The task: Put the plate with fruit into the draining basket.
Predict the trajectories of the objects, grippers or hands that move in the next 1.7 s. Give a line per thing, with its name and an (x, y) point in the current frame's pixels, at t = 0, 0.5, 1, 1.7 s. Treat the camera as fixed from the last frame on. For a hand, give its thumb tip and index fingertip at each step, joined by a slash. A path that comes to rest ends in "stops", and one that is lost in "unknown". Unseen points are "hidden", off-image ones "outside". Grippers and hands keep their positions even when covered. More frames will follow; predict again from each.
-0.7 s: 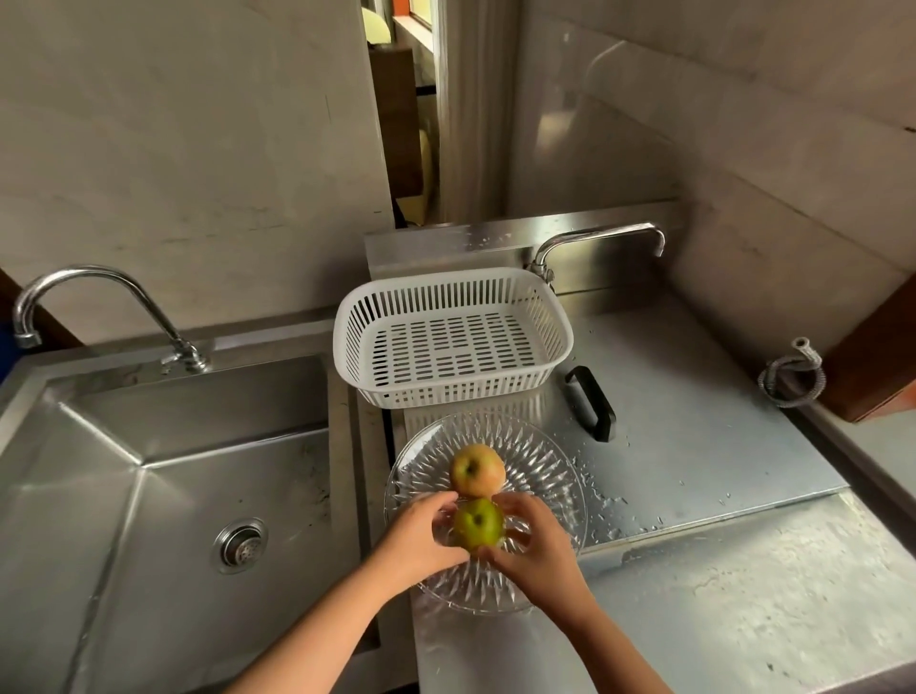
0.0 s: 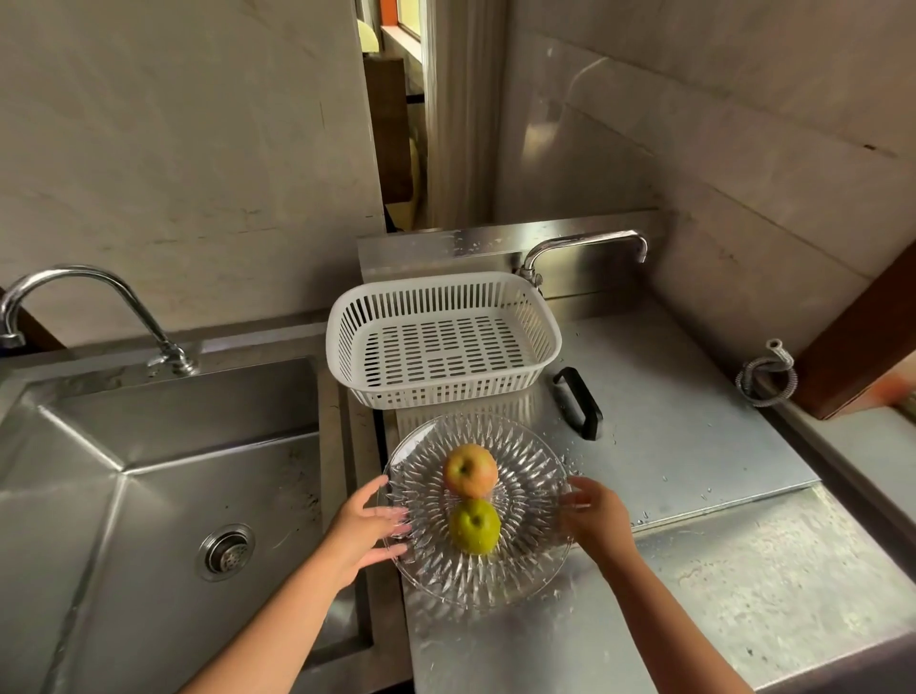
green apple: (475, 525) (457, 518) (445, 381) (434, 340)
clear patterned plate: (479, 509) (460, 504) (450, 372) (438, 329)
red-yellow apple: (471, 471) (451, 454) (439, 326) (428, 298)
left hand: (398, 528)/(389, 481) (368, 523)/(365, 464) (354, 389)/(354, 343) (361, 348)/(362, 316)
right hand: (564, 518)/(562, 483) (564, 508)/(561, 465) (546, 372)/(539, 339) (516, 338)/(511, 315)

